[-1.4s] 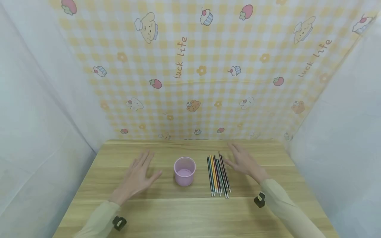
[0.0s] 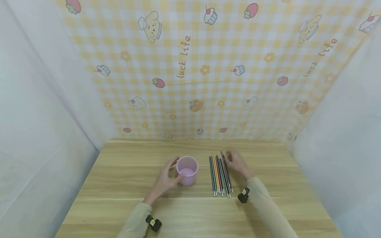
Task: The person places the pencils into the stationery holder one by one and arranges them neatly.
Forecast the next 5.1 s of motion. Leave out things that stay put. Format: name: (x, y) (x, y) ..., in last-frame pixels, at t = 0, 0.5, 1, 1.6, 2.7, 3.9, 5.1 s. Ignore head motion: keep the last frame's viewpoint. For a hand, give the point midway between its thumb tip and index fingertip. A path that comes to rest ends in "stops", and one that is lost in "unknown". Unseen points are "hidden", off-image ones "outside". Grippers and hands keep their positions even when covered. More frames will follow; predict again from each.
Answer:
black pencil: (228, 173) (228, 174) (231, 173) (228, 170) (217, 158) (189, 159) (181, 161)
right hand: (224, 157) (223, 159) (224, 160) (221, 154) (212, 142) (185, 146) (210, 151)

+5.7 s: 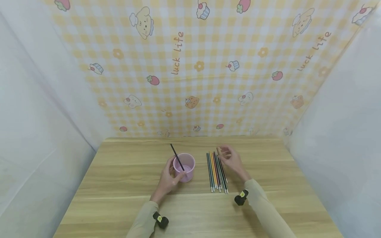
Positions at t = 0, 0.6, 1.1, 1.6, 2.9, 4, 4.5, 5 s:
red-brown striped pencil: (222, 165) (222, 165) (223, 163) (226, 160) (220, 151) (207, 134) (197, 136) (189, 144)
right hand: (218, 153) (219, 157) (219, 158) (219, 158) (215, 146) (206, 131) (196, 133) (188, 141)

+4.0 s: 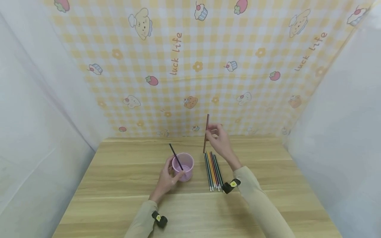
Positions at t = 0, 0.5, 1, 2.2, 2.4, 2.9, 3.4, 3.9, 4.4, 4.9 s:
red-brown striped pencil: (206, 134) (196, 135) (188, 143) (184, 154) stops
right hand: (205, 130) (195, 132) (187, 140) (183, 149) (188, 146) (205, 136) (214, 136) (215, 148) (217, 155) (216, 161)

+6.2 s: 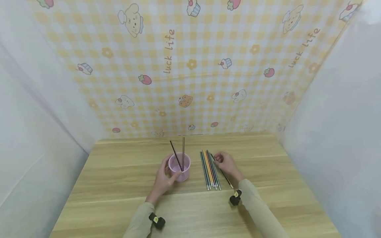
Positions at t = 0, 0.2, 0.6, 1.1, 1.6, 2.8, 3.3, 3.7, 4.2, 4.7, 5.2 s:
dark olive striped pencil: (221, 171) (223, 171) (224, 168) (221, 165) (215, 161) (193, 139) (186, 142) (183, 150) (181, 155) stops
right hand: (213, 161) (213, 161) (212, 160) (211, 155) (208, 149) (192, 129) (185, 133) (181, 141) (179, 148) (186, 148) (197, 147)

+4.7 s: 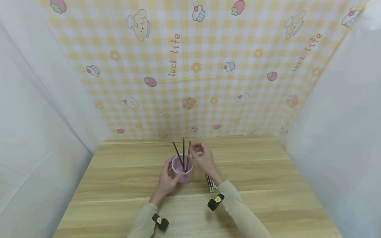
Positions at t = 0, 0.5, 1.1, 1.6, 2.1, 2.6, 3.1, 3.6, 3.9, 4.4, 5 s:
gray-green pencil: (218, 173) (218, 173) (218, 173) (218, 173) (219, 173) (222, 172) (223, 170) (218, 165) (213, 159) (203, 149) (194, 143)
right hand: (189, 149) (201, 148) (208, 153) (212, 159) (213, 162) (215, 163) (214, 162) (210, 154) (207, 149) (201, 141) (194, 136)

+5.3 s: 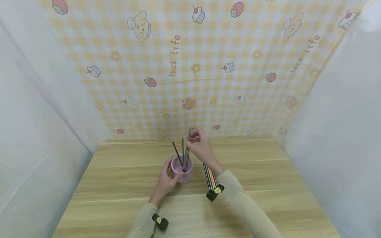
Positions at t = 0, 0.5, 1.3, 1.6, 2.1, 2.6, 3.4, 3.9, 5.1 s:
gray-green pencil: (188, 147) (182, 155) (179, 157) stops
dark navy pencil: (214, 172) (214, 172) (214, 172) (214, 172) (214, 172) (214, 172) (214, 172) (219, 170) (222, 162)
right hand: (186, 140) (179, 149) (186, 152) (193, 149) (203, 149) (208, 152) (210, 159) (214, 162) (215, 152)

